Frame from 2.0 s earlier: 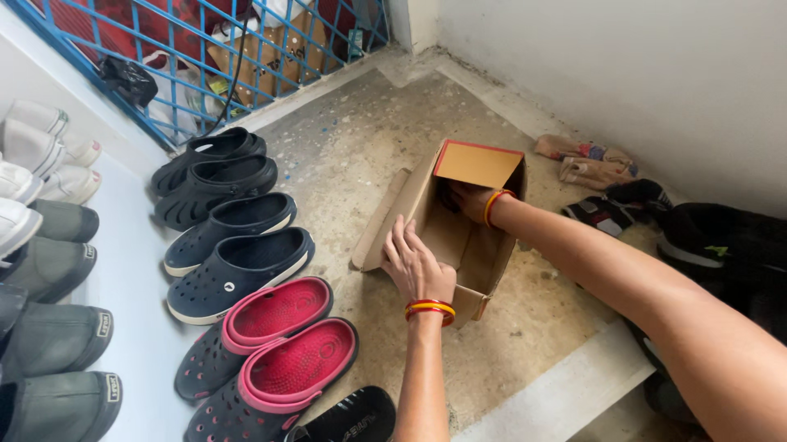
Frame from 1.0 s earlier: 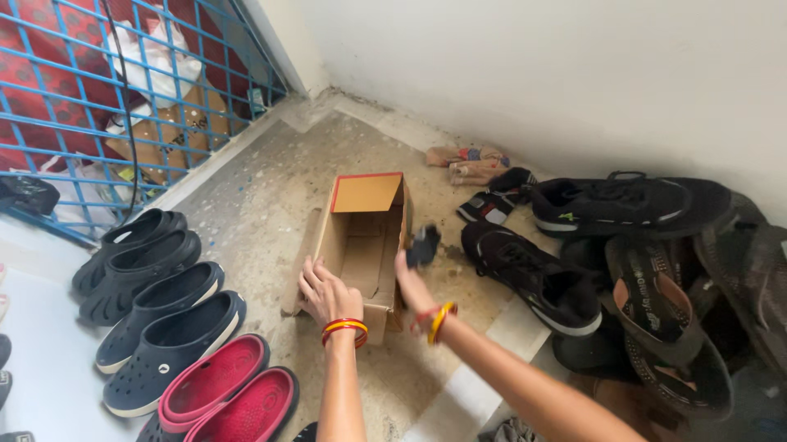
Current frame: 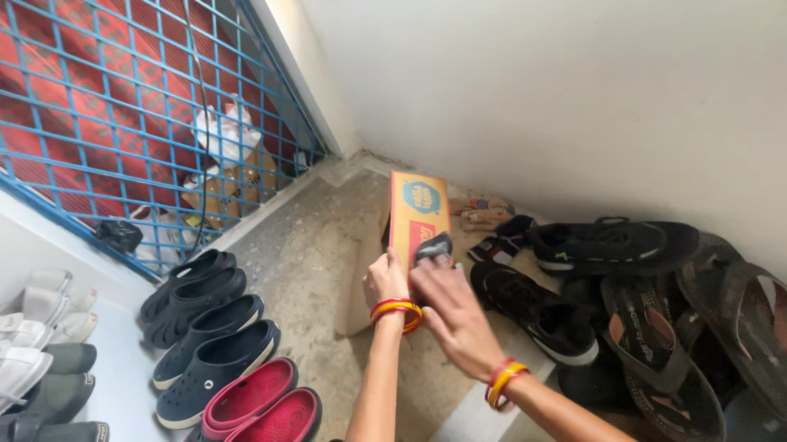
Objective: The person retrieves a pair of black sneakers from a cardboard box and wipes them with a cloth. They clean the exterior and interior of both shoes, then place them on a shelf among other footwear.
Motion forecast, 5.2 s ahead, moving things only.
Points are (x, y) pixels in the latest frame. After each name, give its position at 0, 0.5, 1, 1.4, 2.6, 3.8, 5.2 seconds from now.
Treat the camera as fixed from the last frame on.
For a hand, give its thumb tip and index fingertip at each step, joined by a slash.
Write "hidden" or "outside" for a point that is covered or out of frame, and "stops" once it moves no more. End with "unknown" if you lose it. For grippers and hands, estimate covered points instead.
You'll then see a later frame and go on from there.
cardboard shoe box: (412, 233) (417, 256) (352, 208) (378, 204) (376, 174) (336, 221) (317, 247)
black patterned sock: (433, 250) (503, 217) (479, 156) (389, 215) (491, 231) (496, 222) (501, 244)
left hand: (393, 248)/(395, 260) (363, 236)/(365, 265) (300, 242)/(324, 233) (330, 236)/(349, 221) (389, 230)/(392, 222) (302, 258)/(315, 248) (417, 278)/(380, 245)
right hand: (436, 300)/(428, 267) (477, 183)/(458, 185) (480, 170)/(479, 159) (432, 232)/(413, 229) (502, 213)/(498, 203) (509, 222)/(510, 212) (554, 215)/(544, 199)

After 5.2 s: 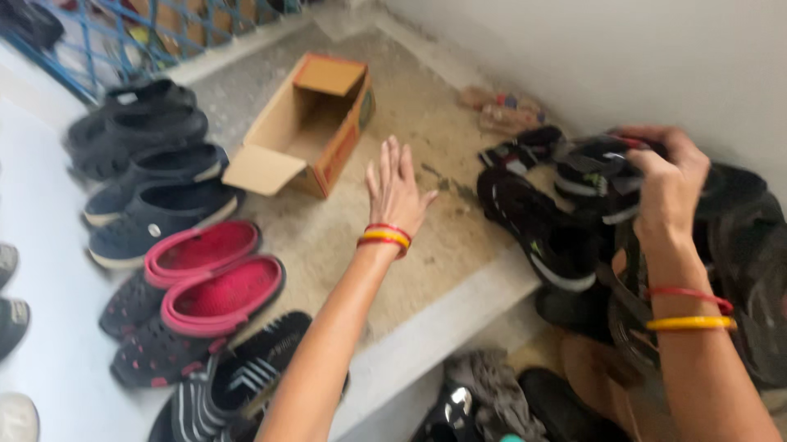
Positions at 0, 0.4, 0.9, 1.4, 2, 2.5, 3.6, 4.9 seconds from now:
black patterned sock: (598, 172) (486, 230) (486, 230) (486, 230) (467, 204) (541, 122) (529, 134) (529, 134)
grey cloth: (492, 390) (492, 390) outside (589, 236) (651, 214) (678, 217) (658, 237) (389, 174)
black sneaker with green logo: (536, 230) (536, 230) (536, 230) (536, 230) (536, 230) (536, 230) (459, 210) (401, 237)
left hand: (434, 193)/(401, 146) (464, 237)/(437, 181) (478, 265)/(460, 206) (508, 213)/(497, 200) (486, 216)/(489, 202) (547, 205)/(534, 154) (433, 237)/(428, 195) (389, 245)/(348, 212)
right hand: (631, 155)/(625, 132) (515, 269)/(517, 260) (509, 375)/(502, 362) (635, 157)/(628, 156) (688, 192)/(675, 159) (728, 206)/(717, 180) (685, 206)/(671, 181) (389, 208)/(365, 191)

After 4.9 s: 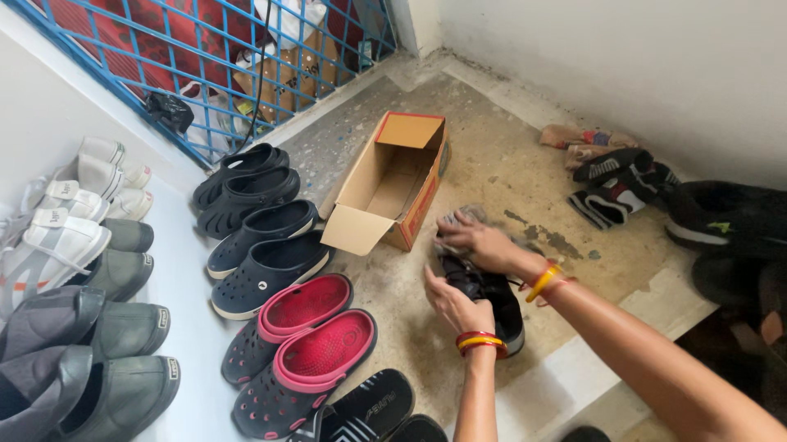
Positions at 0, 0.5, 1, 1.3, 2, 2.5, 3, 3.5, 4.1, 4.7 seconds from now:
cardboard shoe box: (393, 180) (393, 180) (393, 180) (393, 180) (647, 197) hidden hidden hidden hidden hidden
grey cloth: (462, 226) (450, 232) (542, 311) (565, 343) (565, 343) (565, 343) (565, 343) (565, 343) (565, 343) (484, 221)
black sneaker with green logo: (483, 292) (483, 297) (465, 280) (486, 302) (502, 278) hidden hidden hidden (491, 290) (499, 290)
left hand: (469, 299)/(424, 268) (467, 288)/(408, 270) (472, 273)/(407, 269) (475, 291)/(412, 267) (510, 282)/(481, 238) outside unknown
right hand: (463, 259)/(437, 243) (449, 242)/(431, 227) (489, 286)/(475, 281) (417, 241)/(406, 197) (671, 304)/(703, 285) outside unknown

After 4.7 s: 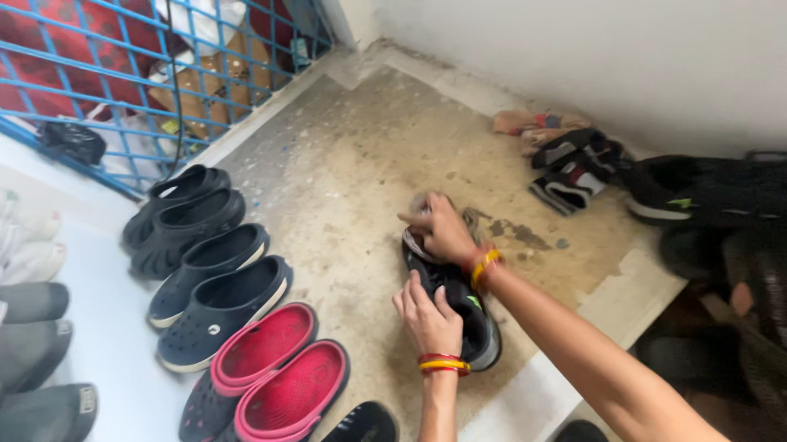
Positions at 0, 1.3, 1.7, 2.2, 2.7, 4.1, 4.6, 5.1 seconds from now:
grey cloth: (433, 219) (480, 328) (422, 254) (514, 301) (461, 237) (461, 209) (528, 207) (474, 235)
black sneaker with green logo: (453, 298) (427, 290) (434, 307) (428, 291) (447, 305) (453, 285) (451, 290) (449, 249)
left hand: (436, 287)/(410, 269) (405, 288)/(393, 271) (408, 292)/(395, 271) (435, 302)/(403, 299) (432, 302)/(410, 268) (439, 310)/(405, 273) (428, 283)/(384, 279) (433, 245)/(393, 212)
right hand: (412, 232)/(398, 215) (468, 296)/(449, 287) (421, 244)/(399, 219) (549, 283)/(528, 254) (451, 280)/(429, 264) (486, 216)/(471, 213) (541, 176)/(526, 155) (484, 241)/(476, 228)

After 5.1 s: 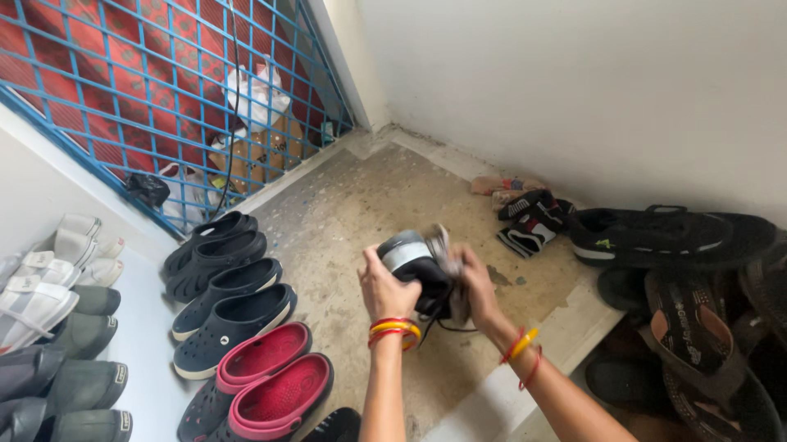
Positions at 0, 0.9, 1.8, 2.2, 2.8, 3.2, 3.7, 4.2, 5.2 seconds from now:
grey cloth: (450, 270) (505, 259) (491, 218) (493, 247) (525, 279) (460, 307) (488, 312) (474, 301) (474, 290)
black sneaker with green logo: (416, 270) (433, 260) (446, 267) (469, 291) (456, 288) (420, 281) (434, 278) (442, 262) (429, 263)
left hand: (413, 275)/(381, 248) (450, 253)/(396, 241) (441, 240)/(420, 216) (481, 264)/(472, 235) (422, 261)/(427, 233) (391, 270)/(397, 242) (406, 254)/(409, 232) (430, 251)/(426, 229) (400, 225)/(389, 219)
right hand: (460, 276)/(453, 265) (499, 239)/(492, 227) (494, 256)/(489, 226) (499, 285)/(498, 255) (529, 247)/(521, 234) (456, 275)/(447, 274) (507, 282)/(493, 279) (464, 286)/(476, 268) (495, 327)/(473, 291)

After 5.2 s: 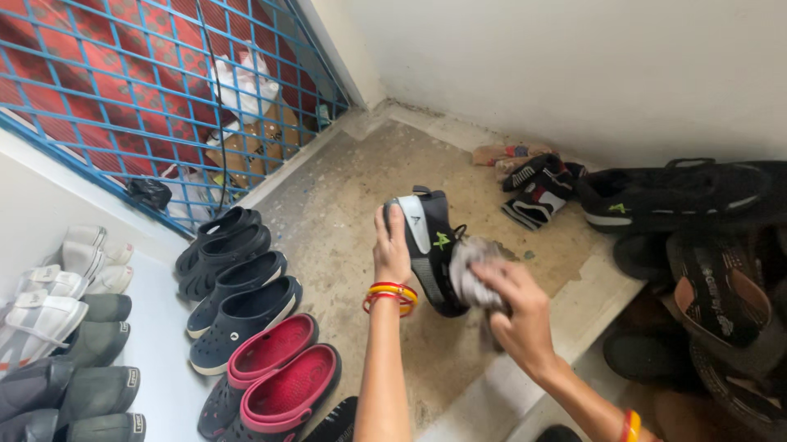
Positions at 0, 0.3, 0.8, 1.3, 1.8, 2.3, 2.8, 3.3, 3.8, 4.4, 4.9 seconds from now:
grey cloth: (477, 275) (455, 307) (398, 251) (414, 243) (428, 246) (459, 268) (501, 298) (507, 265) (468, 269) (442, 259) (418, 255)
black sneaker with green logo: (432, 249) (427, 253) (409, 293) (423, 294) (403, 292) (405, 309) (396, 301) (438, 297) (436, 299) (423, 277) (420, 281)
left hand: (397, 212)/(388, 206) (394, 213)/(388, 207) (367, 233)/(390, 228) (391, 229)/(406, 231) (369, 252)/(389, 250) (359, 269)/(380, 267) (339, 270)/(345, 276) (411, 295)/(395, 286) (445, 327)/(404, 268) (443, 304)/(389, 272) (441, 310)/(376, 276)
right hand: (502, 312)/(476, 277) (461, 333)/(432, 296) (444, 286)/(414, 259) (458, 286)/(429, 260) (464, 293)/(434, 262) (479, 295)/(454, 264) (525, 301)/(503, 276) (519, 273)/(502, 239) (480, 307)/(450, 283) (480, 295)/(442, 276) (445, 276)/(424, 262)

